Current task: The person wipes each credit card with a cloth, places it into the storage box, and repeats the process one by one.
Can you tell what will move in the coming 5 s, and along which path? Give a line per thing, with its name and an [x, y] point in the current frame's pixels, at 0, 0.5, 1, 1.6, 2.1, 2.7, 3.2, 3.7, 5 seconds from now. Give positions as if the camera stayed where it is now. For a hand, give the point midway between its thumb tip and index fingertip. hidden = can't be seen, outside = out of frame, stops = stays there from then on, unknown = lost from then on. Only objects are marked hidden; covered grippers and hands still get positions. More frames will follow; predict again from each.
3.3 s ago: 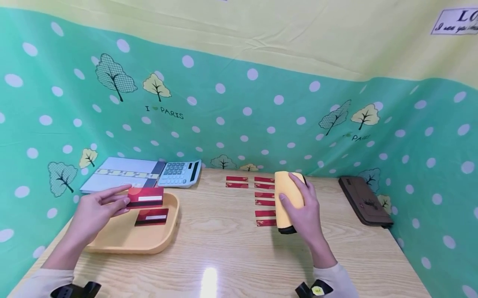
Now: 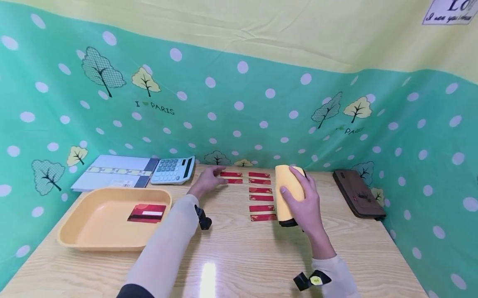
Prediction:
yellow cleaning cloth with black edge: [288, 195] [288, 194] [288, 196] [286, 197] [284, 197] [281, 199] [278, 201] [275, 203] [268, 205]
red credit card: [232, 178] [232, 178] [232, 180] [230, 175] [244, 157] [230, 177] [229, 184] [236, 186] [238, 189]
left hand: [223, 175] [222, 177] [222, 182] [221, 173] [230, 153] [212, 175] [211, 182] [220, 184] [224, 187]
right hand: [283, 178] [284, 178] [283, 180] [281, 181] [279, 181] [277, 182] [273, 184] [269, 186] [259, 190]

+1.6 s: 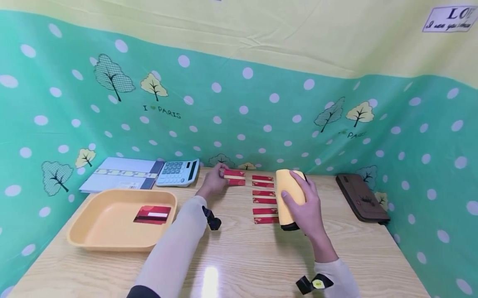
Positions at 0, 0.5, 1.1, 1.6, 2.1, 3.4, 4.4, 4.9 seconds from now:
yellow cleaning cloth with black edge: [289, 199] [287, 199] [285, 200] [282, 203] [278, 205] [272, 206] [262, 211] [258, 215]
red credit card: [235, 177] [248, 159] [235, 179] [234, 185] [241, 187] [243, 190] [242, 193] [240, 194]
left hand: [225, 176] [235, 156] [217, 177] [216, 184] [225, 185] [229, 189] [236, 193] [238, 195]
right hand: [284, 183] [283, 183] [281, 184] [277, 186] [273, 188] [263, 191] [252, 197] [247, 200]

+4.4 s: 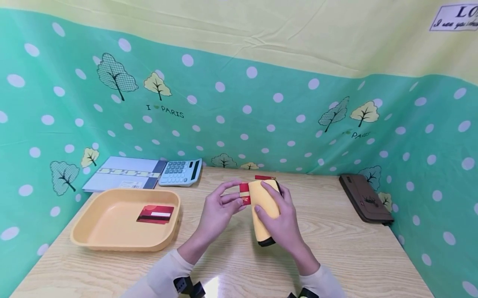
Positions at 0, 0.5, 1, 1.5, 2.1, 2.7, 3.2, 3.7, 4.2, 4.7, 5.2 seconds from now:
yellow cleaning cloth with black edge: [265, 212] [261, 215] [270, 209] [280, 206] [285, 203] [285, 203] [285, 203] [284, 205] [284, 204] [281, 206] [275, 210]
red credit card: [246, 194] [244, 194] [248, 194] [248, 191] [238, 182] [237, 183] [237, 183] [236, 187] [238, 188] [244, 193] [247, 194]
left hand: [239, 193] [242, 195] [239, 194] [231, 188] [221, 184] [221, 183] [220, 187] [220, 186] [222, 184] [228, 190] [233, 192]
right hand: [255, 197] [250, 200] [261, 194] [272, 189] [280, 186] [280, 187] [280, 187] [279, 188] [279, 187] [275, 189] [267, 193]

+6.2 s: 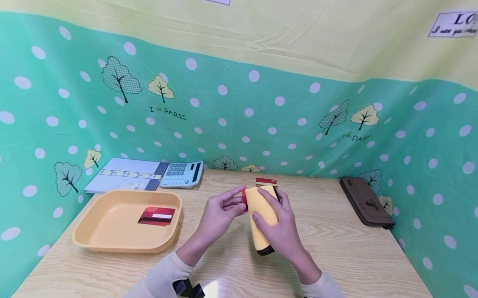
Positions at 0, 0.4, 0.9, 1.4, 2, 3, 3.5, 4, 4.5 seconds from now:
yellow cleaning cloth with black edge: [263, 219] [264, 218] [274, 211] [284, 205] [288, 204] stops
red credit card: [245, 199] [246, 200] [250, 197] [247, 187] [220, 174] [161, 194] [158, 204] stops
left hand: [242, 197] [243, 197] [239, 196] [228, 185] [200, 173] [141, 191] [141, 199] [139, 203] [142, 205]
right hand: [252, 204] [254, 203] [265, 196] [280, 189] [283, 188] stops

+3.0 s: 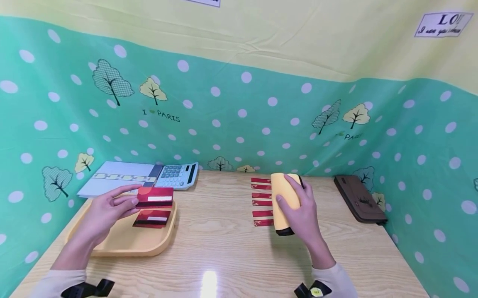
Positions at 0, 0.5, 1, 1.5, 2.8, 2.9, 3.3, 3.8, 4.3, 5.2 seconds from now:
yellow cleaning cloth with black edge: [284, 203] [283, 203] [284, 203] [284, 203] [302, 198] [305, 197] [315, 196] [321, 194] stops
red credit card: [155, 197] [152, 207] [151, 210] [153, 211] [154, 226] stops
left hand: [135, 194] [134, 202] [133, 206] [136, 208] [235, 212] [241, 213] [251, 213] [255, 219] stops
right hand: [279, 187] [278, 187] [279, 187] [279, 187] [297, 182] [301, 181] [310, 180] [318, 178] stops

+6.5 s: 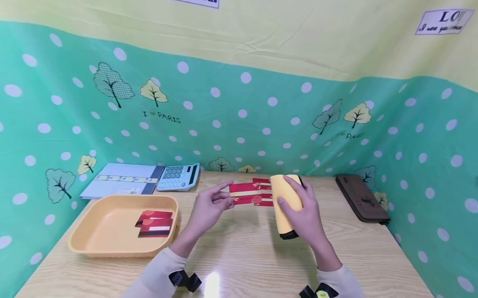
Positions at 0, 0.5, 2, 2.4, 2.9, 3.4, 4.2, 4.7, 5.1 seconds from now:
yellow cleaning cloth with black edge: [285, 206] [278, 209] [263, 218] [259, 221] [270, 215] [279, 210] [283, 208] stops
left hand: [229, 191] [234, 193] [240, 199] [241, 199] [240, 199] [236, 197] [230, 195] stops
right hand: [279, 189] [270, 193] [252, 204] [249, 206] [260, 200] [271, 194] [277, 192] stops

